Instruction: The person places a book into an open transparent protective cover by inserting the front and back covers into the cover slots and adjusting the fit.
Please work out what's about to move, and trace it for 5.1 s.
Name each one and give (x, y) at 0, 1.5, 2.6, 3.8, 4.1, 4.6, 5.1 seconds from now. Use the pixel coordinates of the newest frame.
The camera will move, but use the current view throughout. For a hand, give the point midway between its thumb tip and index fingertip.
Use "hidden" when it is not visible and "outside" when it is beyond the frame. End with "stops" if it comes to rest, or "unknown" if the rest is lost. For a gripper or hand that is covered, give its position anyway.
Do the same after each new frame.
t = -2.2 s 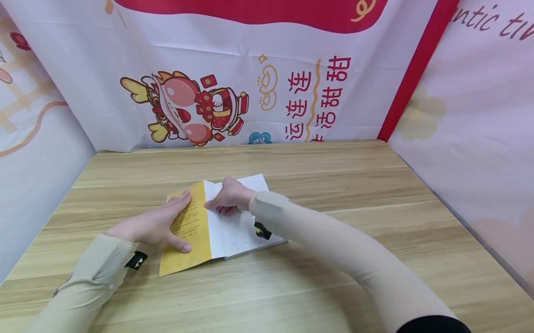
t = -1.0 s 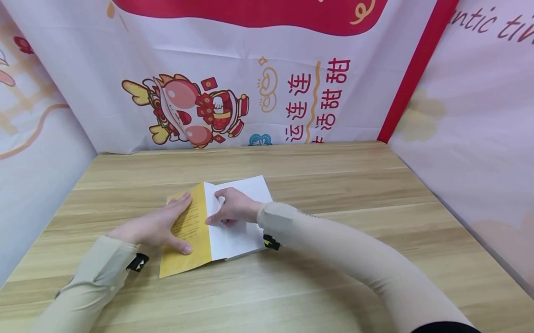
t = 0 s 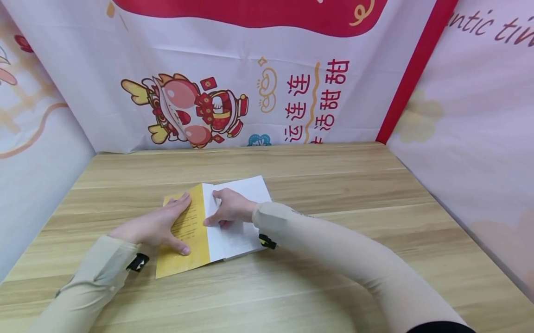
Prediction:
right hand: (206, 207) (202, 212) (249, 191) (258, 189) (258, 189) (255, 196) (254, 193)

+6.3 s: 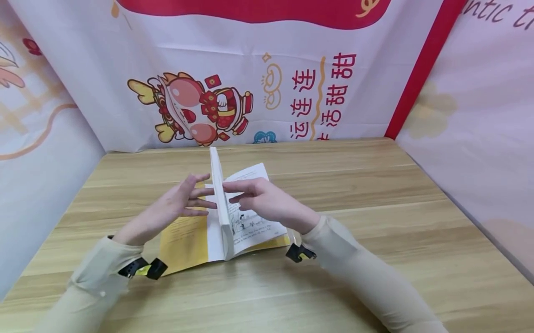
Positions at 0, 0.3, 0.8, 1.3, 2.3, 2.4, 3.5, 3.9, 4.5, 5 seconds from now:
left hand: (203, 176) (212, 188) (206, 190) (195, 177) (175, 197) (174, 196) (168, 206) (170, 207) (172, 216) (173, 212)
right hand: (226, 194) (222, 201) (255, 174) (231, 181) (241, 203) (241, 204) (243, 204) (240, 208) stops

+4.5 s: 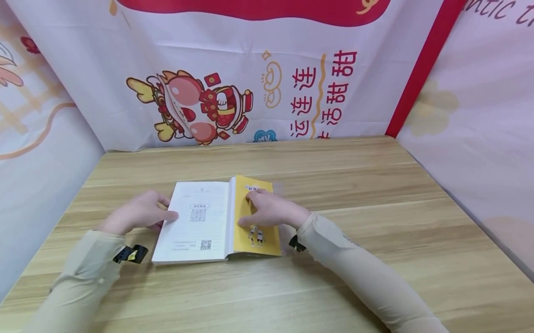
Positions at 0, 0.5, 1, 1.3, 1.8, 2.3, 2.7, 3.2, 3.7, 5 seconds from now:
transparent plastic book cover: (285, 233) (285, 233) (285, 233) (285, 233) (285, 233) (285, 233) (285, 233) (285, 233) (276, 222) (274, 219)
left hand: (172, 215) (173, 211) (180, 201) (198, 196) (230, 193) (242, 192) (249, 191) (253, 190) (247, 195) (233, 199)
right hand: (238, 209) (238, 210) (240, 207) (246, 207) (257, 198) (261, 183) (262, 182) (268, 183) (268, 218) (258, 217)

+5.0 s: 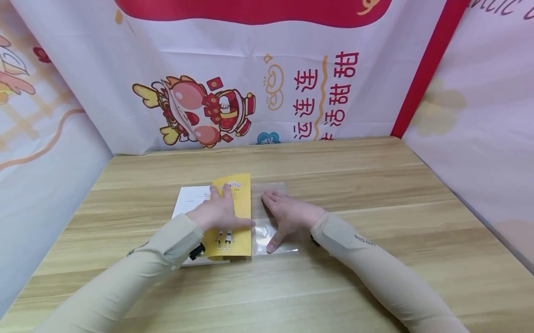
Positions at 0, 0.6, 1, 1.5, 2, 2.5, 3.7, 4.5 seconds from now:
left hand: (235, 202) (235, 203) (234, 203) (235, 204) (237, 205) (239, 212) stops

